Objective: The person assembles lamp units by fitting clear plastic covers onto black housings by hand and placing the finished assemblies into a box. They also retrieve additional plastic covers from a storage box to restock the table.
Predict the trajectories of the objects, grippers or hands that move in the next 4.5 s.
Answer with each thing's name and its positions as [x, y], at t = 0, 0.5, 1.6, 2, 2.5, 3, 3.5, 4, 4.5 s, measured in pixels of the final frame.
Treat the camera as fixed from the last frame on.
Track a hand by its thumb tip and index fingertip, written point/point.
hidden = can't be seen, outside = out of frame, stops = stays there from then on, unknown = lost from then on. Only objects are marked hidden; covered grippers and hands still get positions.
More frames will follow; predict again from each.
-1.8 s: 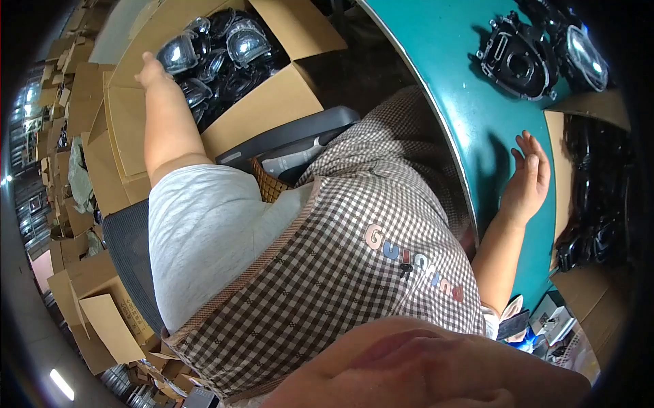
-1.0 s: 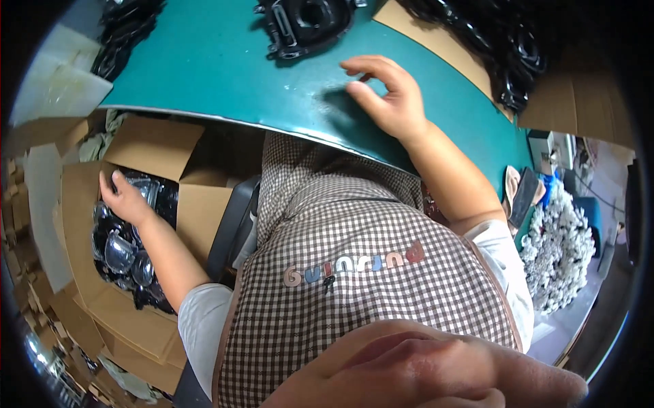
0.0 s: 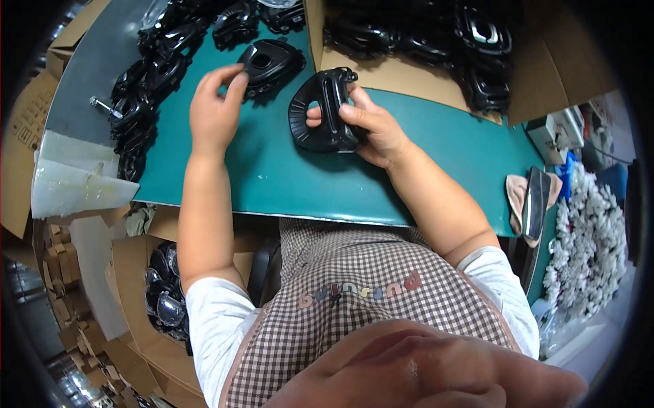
black lamp housing: [324, 111] [311, 113] [315, 156] [317, 174] [311, 188] [314, 192] [281, 185] [305, 205] [285, 187]
clear plastic lamp cover: [278, 3] outside [293, 173] [302, 201] [311, 201] [314, 204] [282, 199] [306, 219] [287, 201]
left hand: [244, 78]/[240, 69] [280, 2]/outside [294, 150]/[262, 113] [329, 228]/[284, 166] [328, 223]/[320, 178] [335, 228]/[315, 173] [215, 195]/[236, 161] [314, 230]/[295, 182] [285, 211]/[266, 176]
right hand: [342, 109]/[328, 87] [336, 115]/[315, 97] [316, 138]/[298, 145] [310, 152]/[295, 156] [304, 223]/[296, 175] [304, 223]/[295, 177] [302, 195]/[299, 120] [311, 228]/[309, 199] [309, 178]/[300, 160]

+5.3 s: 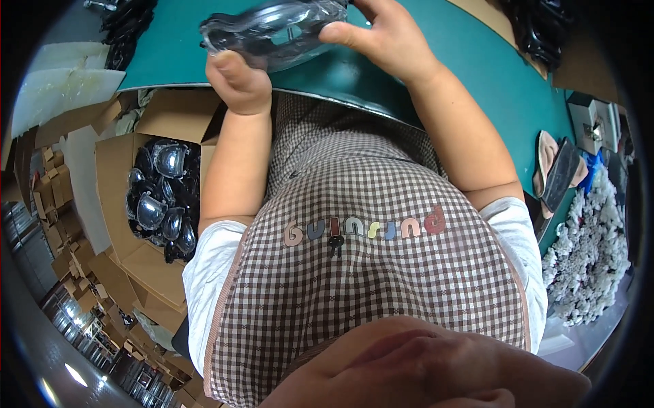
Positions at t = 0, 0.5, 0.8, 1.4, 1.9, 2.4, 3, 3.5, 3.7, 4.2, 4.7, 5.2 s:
black lamp housing: [276, 30] [308, 22] [310, 28] [134, 195] [140, 224] hidden hidden hidden hidden hidden hidden hidden
clear plastic lamp cover: [280, 38] [308, 33] [309, 40] [132, 194] [138, 224] hidden hidden hidden hidden hidden hidden hidden
black lamp housing: hidden hidden hidden outside outside outside outside outside outside outside [377, 45] [364, 58]
clear plastic lamp cover: hidden hidden hidden outside outside outside outside outside [186, 7] [176, 12] [345, 35] [351, 59]
left hand: [215, 63]/[248, 28] [273, 39]/[273, 5] [305, 19]/[290, 20] [117, 201]/[119, 206] [131, 206]/[133, 205] [220, 14]/outside outside outside [192, 25]/[199, 15] [181, 31]/[185, 19] [339, 80]/[324, 26] [362, 119]/[335, 9]
right hand: [318, 33]/outside [327, 34]/[319, 23] [326, 39]/[322, 25] [378, 6]/outside [376, 9]/outside [336, 39]/[329, 27] [336, 34]/[328, 20] outside outside outside [380, 11]/[375, 9] [389, 37]/[348, 38]

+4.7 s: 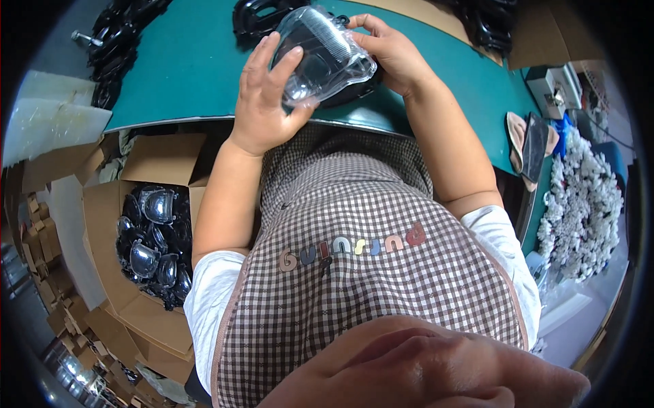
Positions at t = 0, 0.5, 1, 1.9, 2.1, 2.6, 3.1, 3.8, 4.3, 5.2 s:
black lamp housing: [345, 66] [336, 79] [345, 80] [338, 86] [303, 62] [293, 56] [299, 51] [123, 254] hidden hidden
clear plastic lamp cover: [320, 57] [328, 75] [360, 79] [356, 90] [324, 68] [314, 65] [312, 56] [120, 256] hidden hidden
black lamp housing: [263, 18] [263, 18] [263, 18] [263, 18] [263, 18] [263, 18] [263, 18] [263, 18] [263, 18] [333, 4]
left hand: [317, 100]/[300, 51] [342, 131]/[310, 34] [358, 134]/[355, 54] [371, 110]/[344, 37] [331, 88]/[291, 53] [279, 77]/[272, 50] [220, 60]/[273, 33] [116, 270]/[124, 266] [107, 217]/[107, 210] [217, 12]/[218, 8]
right hand: [346, 33]/[341, 32] [357, 54]/[322, 61] [349, 96]/[333, 70] [344, 116]/[343, 88] [343, 96]/[341, 64] [352, 84]/[347, 55] [370, 65]/[365, 59] [397, 49]/[380, 40] [380, 43]/[367, 33] outside

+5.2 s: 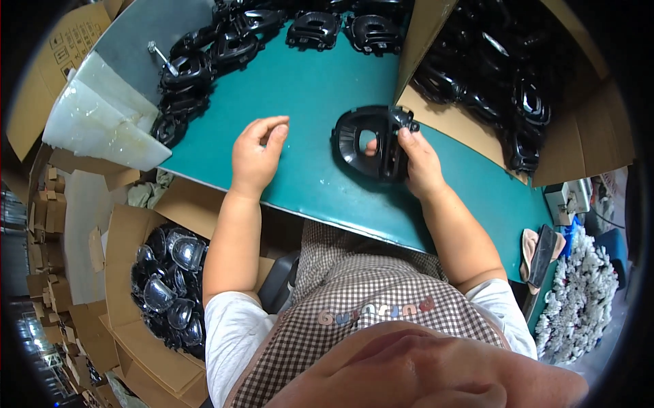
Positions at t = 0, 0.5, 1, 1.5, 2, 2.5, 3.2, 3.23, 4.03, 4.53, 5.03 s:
black lamp housing: [373, 144] [361, 139] [363, 142] [366, 144] [375, 167] [380, 203] [373, 201] [372, 202] [335, 183] [361, 195] [357, 188]
clear plastic lamp cover: hidden outside outside [329, 77] [364, 156] [366, 212] [374, 211] [374, 210] [332, 189] [361, 201] [358, 192]
left hand: [283, 126]/[284, 120] [363, 11]/outside [372, 6]/[367, 3] [305, 90]/[296, 98] [328, 159]/[336, 173] [358, 259]/[357, 166] [373, 236]/[349, 171] [372, 229]/[342, 167] [291, 169]/[305, 169] [366, 220]/[352, 170] [373, 198]/[346, 171]
right hand: [401, 127]/[382, 124] [391, 127]/[364, 136] [386, 133]/[362, 141] [388, 122]/[365, 131] [373, 164]/[360, 149] [369, 193]/[350, 186] [353, 217]/[347, 205] [351, 216]/[345, 203] [367, 195]/[340, 153] [369, 206]/[360, 190] [359, 179]/[360, 171]

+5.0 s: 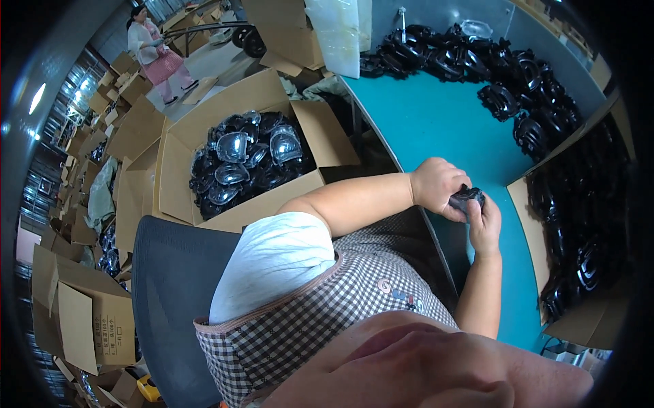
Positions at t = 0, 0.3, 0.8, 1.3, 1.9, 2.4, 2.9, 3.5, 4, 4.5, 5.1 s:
black lamp housing: [466, 200] [463, 183] [465, 177] [485, 175] [490, 188] [479, 168] [478, 178] [439, 175] [206, 140] [236, 142] [238, 147]
clear plastic lamp cover: [463, 204] [461, 186] [463, 179] [484, 175] [486, 189] [475, 166] [471, 179] [439, 177] [205, 138] [235, 141] [239, 145]
left hand: [463, 220]/[463, 189] [464, 196]/[453, 171] [464, 178]/[450, 166] [453, 149]/[472, 159] [490, 160]/[486, 159] [416, 108]/[457, 124] [409, 118]/[450, 127] [426, 147]/[422, 151] [193, 139]/[203, 140] [244, 131]/[249, 135] [444, 161]/[443, 151]
right hand: [468, 199]/[467, 199] [480, 200]/[480, 192] [472, 195]/[484, 182] [508, 193]/[503, 175] [506, 199]/[502, 186] [488, 197]/[493, 169] [491, 202]/[484, 182] [475, 204]/[469, 188] [499, 204]/[491, 196] [485, 206]/[480, 199] [466, 204]/[466, 195]

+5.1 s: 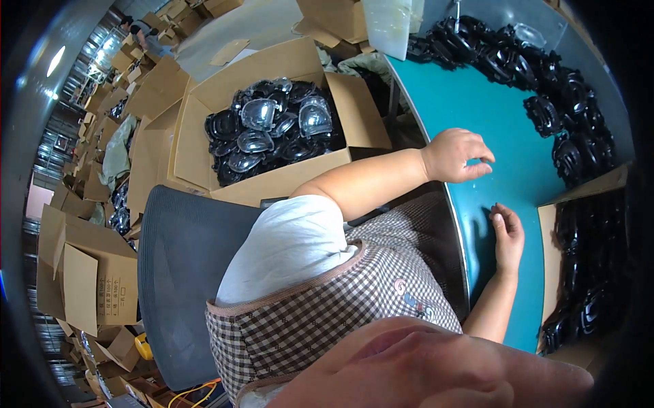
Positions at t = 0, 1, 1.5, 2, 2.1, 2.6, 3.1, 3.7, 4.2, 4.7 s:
left hand: [487, 170]/[488, 160] [442, 187]/[442, 182] [441, 197]/[444, 194] [443, 197]/[442, 192] [443, 192]/[443, 189] [455, 202]/[454, 200] [459, 194]/[460, 190] [485, 168]/[486, 164] [500, 148]/[502, 143] [521, 40]/[521, 32]

